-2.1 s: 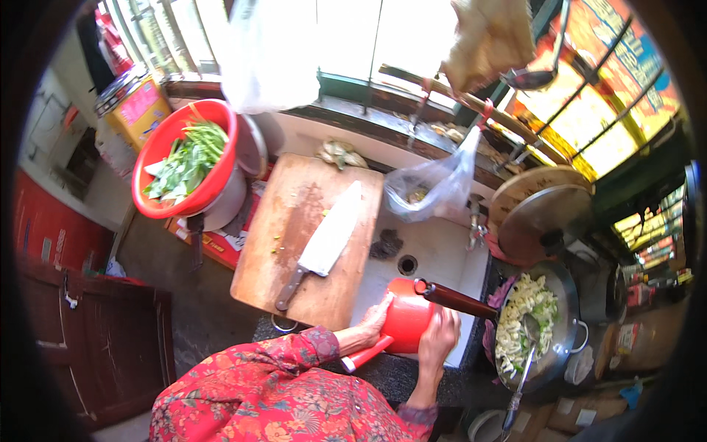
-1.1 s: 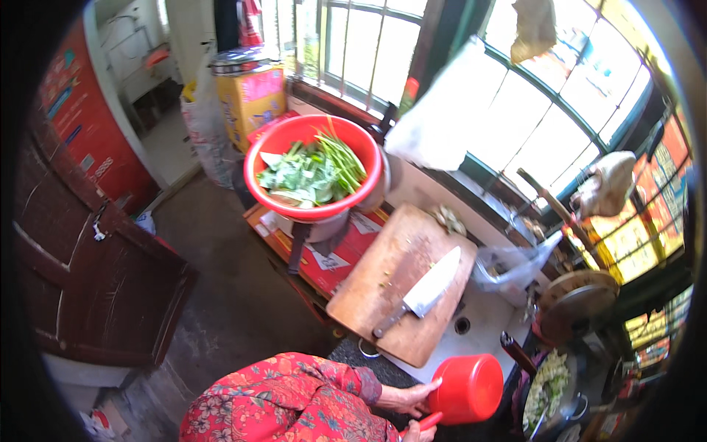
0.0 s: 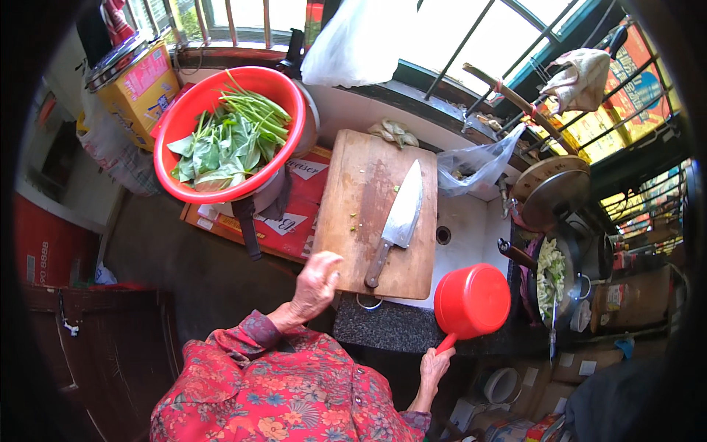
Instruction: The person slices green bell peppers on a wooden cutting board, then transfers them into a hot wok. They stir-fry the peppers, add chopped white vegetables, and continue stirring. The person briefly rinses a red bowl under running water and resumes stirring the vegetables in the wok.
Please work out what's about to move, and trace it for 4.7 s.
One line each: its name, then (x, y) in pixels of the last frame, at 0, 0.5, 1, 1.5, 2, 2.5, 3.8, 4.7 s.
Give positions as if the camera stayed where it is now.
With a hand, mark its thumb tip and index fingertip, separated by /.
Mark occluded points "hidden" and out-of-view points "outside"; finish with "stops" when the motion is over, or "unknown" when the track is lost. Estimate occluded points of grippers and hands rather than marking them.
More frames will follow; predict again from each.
red plastic water scoop: (471, 303) (469, 303) (469, 302) (484, 299) (472, 257) (403, 136) (386, 135) (386, 135)
kitchen knife with brown handle: (399, 221) (399, 221) (399, 221) (399, 221) (399, 221) (399, 221) (416, 218) (411, 288)
left hand: (335, 274)/(337, 260) (331, 234)/(320, 214) (345, 223)/(335, 208) (338, 228)/(322, 212) (326, 261)/(313, 234) (330, 260)/(330, 239) (357, 224)/(360, 205) (344, 222)/(349, 206)
right hand: (435, 351)/(449, 348) (433, 350)/(449, 345) (433, 351)/(448, 346) (435, 356)/(439, 345) (426, 337)/(426, 314) (411, 206)/(384, 194) (391, 262)/(414, 239) (430, 330)/(419, 311)

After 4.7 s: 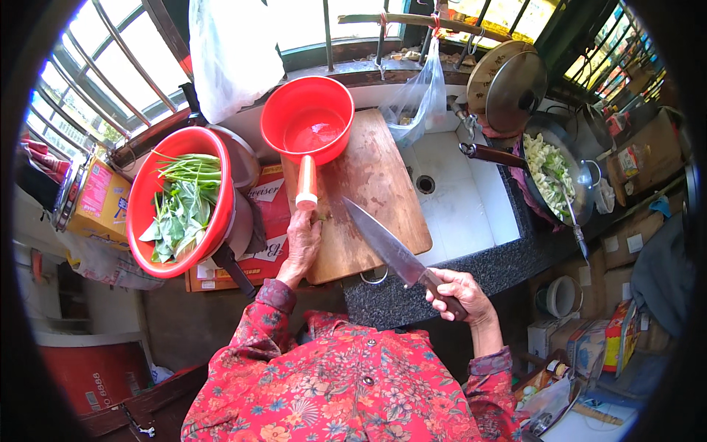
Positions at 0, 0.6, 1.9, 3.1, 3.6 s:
kitchen knife with brown handle: (398, 256) (374, 272) (577, 238) (521, 173) (497, 143)
left hand: (317, 222)/(313, 206) (320, 216)/(318, 203) (550, 177)/(557, 166) (540, 238)/(564, 220) (541, 183)/(562, 158)
right hand: (440, 288)/(423, 274) (419, 300)/(397, 293) (582, 292)/(573, 272) (560, 257)/(565, 237) (572, 212)/(576, 193)

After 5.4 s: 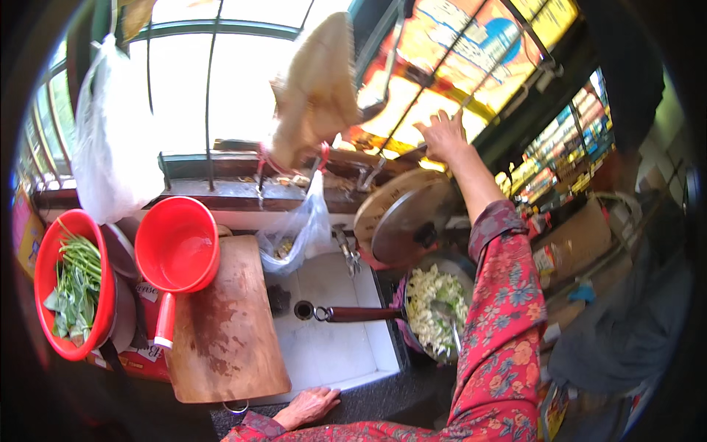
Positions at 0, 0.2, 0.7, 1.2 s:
metal spatula: (454, 329) (454, 329) (458, 338) (500, 340)
left hand: (336, 404)/(336, 392) (334, 405)/(337, 391) (356, 318)/(374, 290) (372, 389)/(376, 353)
right hand: (433, 144)/(425, 129) (473, 219)/(469, 204) (453, 381)/(461, 363) (505, 364)/(505, 350)

